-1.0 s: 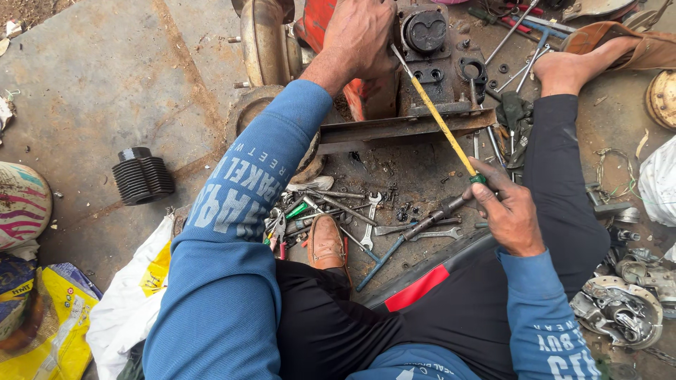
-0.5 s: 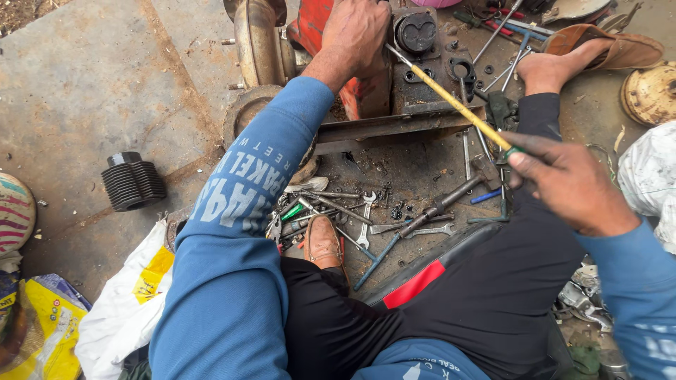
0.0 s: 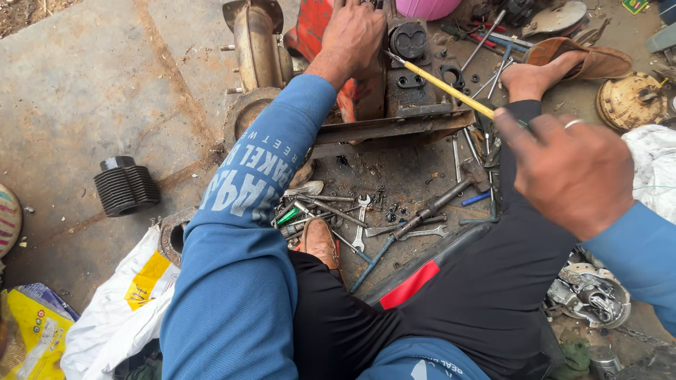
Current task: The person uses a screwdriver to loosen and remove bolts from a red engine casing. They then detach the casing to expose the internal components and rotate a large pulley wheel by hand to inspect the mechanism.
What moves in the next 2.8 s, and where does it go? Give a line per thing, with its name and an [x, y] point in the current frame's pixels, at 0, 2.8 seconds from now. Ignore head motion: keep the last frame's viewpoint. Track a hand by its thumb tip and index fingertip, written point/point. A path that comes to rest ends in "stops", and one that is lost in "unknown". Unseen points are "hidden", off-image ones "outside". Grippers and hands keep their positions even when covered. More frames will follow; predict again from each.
yellow screwdriver with green handle: [465, 99] [478, 75]
right hand: [521, 148]/[504, 110] [526, 103]/[533, 82]

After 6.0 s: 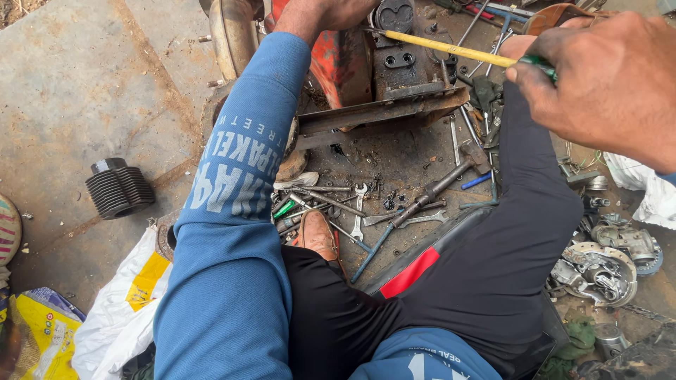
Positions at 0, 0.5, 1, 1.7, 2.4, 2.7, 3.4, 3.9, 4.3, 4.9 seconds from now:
yellow screwdriver with green handle: [470, 54] [472, 60] [458, 64] [382, 71] [446, 57] [456, 59] [441, 63] [439, 62] [447, 66] [446, 63]
red engine casing: [336, 55] [337, 56] [330, 56] [314, 46] [299, 37] [329, 46] stops
left hand: outside/[365, 7] outside/[369, 6] [366, 1]/[360, 5] outside outside outside/[351, 11] outside/[356, 8] outside/[352, 12] outside/[348, 18] outside/[355, 11]
right hand: [515, 67]/[525, 58] [519, 86]/[528, 53] [507, 97]/[519, 57] [408, 96]/[416, 88] [463, 99]/[483, 85] [505, 84]/[516, 57] [502, 91]/[499, 68] [500, 95]/[505, 62] [497, 91]/[513, 95] [494, 86]/[505, 65]

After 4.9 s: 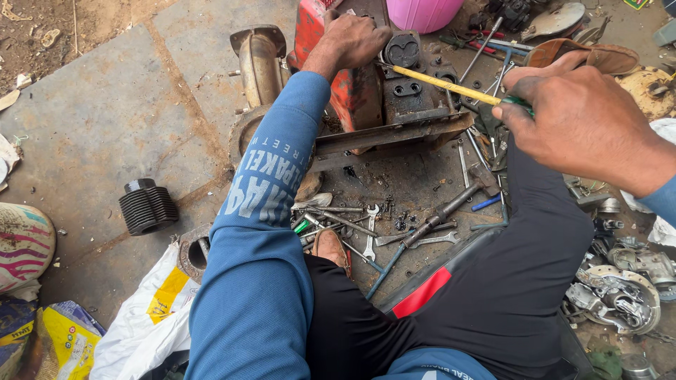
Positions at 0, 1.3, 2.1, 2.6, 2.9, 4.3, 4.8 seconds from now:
yellow screwdriver with green handle: [463, 90] [456, 78] [416, 97] [261, 186] [181, 164] hidden hidden
left hand: [383, 32]/[375, 49] [384, 29]/[372, 53] [384, 41]/[381, 37] [369, 27]/[356, 37] [364, 28]/[359, 30] [368, 26]/[363, 34] [361, 27]/[355, 34]
right hand: [508, 110]/[517, 92] [510, 100]/[515, 85] [499, 88]/[507, 77] [563, 34]/[622, 27] [607, 25]/[637, 17] unknown

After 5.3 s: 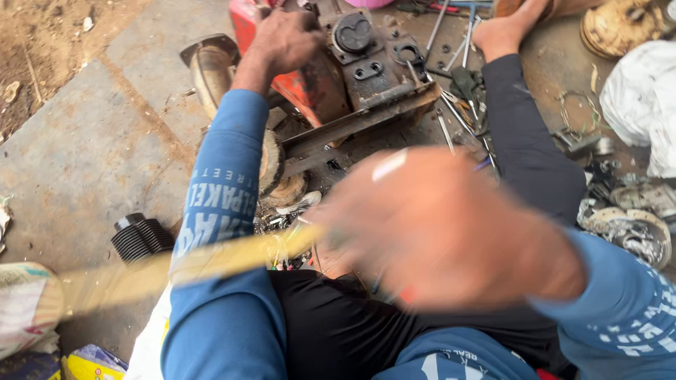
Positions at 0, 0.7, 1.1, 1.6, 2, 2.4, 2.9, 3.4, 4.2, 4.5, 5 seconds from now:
yellow screwdriver with green handle: hidden [395, 111] [391, 110] [390, 107] [381, 85] [413, 66] [398, 61] [392, 69] [397, 63] [400, 53] [400, 68]
left hand: [314, 38]/[310, 33] [314, 72]/[308, 43] [320, 69]/[308, 42] [308, 65]/[304, 41] [298, 60]/[300, 38] [303, 58]/[304, 35] [303, 52]/[308, 39] [308, 40]/[315, 44] [301, 47]/[314, 33] [297, 59]/[316, 29] [303, 74]/[302, 31]

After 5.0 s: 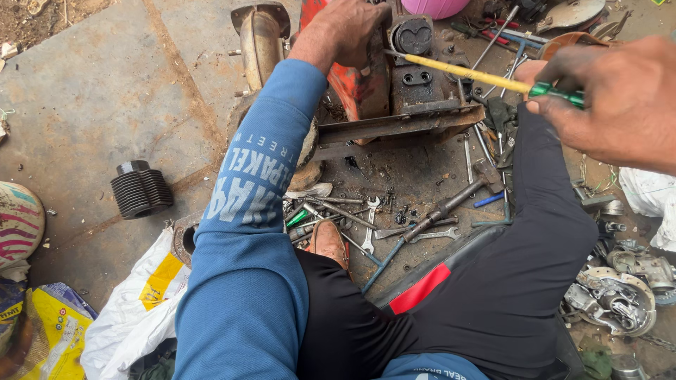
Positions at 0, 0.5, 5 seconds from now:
yellow screwdriver with green handle: [486, 78] [483, 68] [390, 211]
red engine casing: [352, 68] [353, 67] [298, 69]
left hand: [360, 62]/[372, 19] [359, 57]/[373, 15] [297, 9]/[290, 24]
right hand: [540, 90]/[541, 81] [540, 91]/[546, 75] [411, 227]/[411, 218]

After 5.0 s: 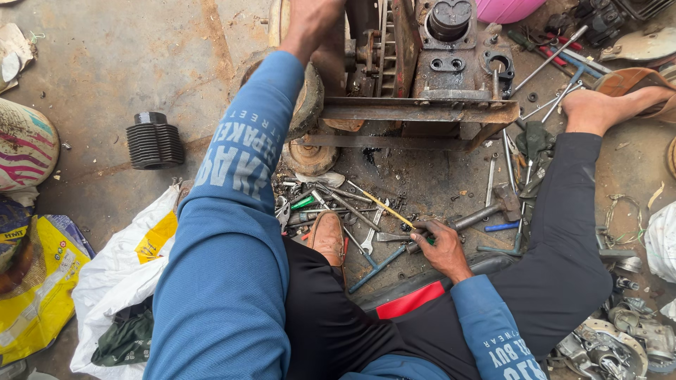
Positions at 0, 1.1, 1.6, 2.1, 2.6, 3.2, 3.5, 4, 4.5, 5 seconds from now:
engine assembly on wheeled metal frame: [407, 74] [407, 74] [407, 74] [407, 74] [407, 76] [408, 76] [409, 78] [396, 77] [396, 78] [391, 71]
right hand: [413, 235]/[416, 226] [412, 241]/[415, 229] [412, 240]/[414, 230] [411, 241]/[415, 229] [408, 243]/[412, 230] [407, 243]/[411, 230] [412, 199]/[415, 192] [415, 46]/[427, 36] [428, 40]/[442, 27] [438, 55]/[442, 29]

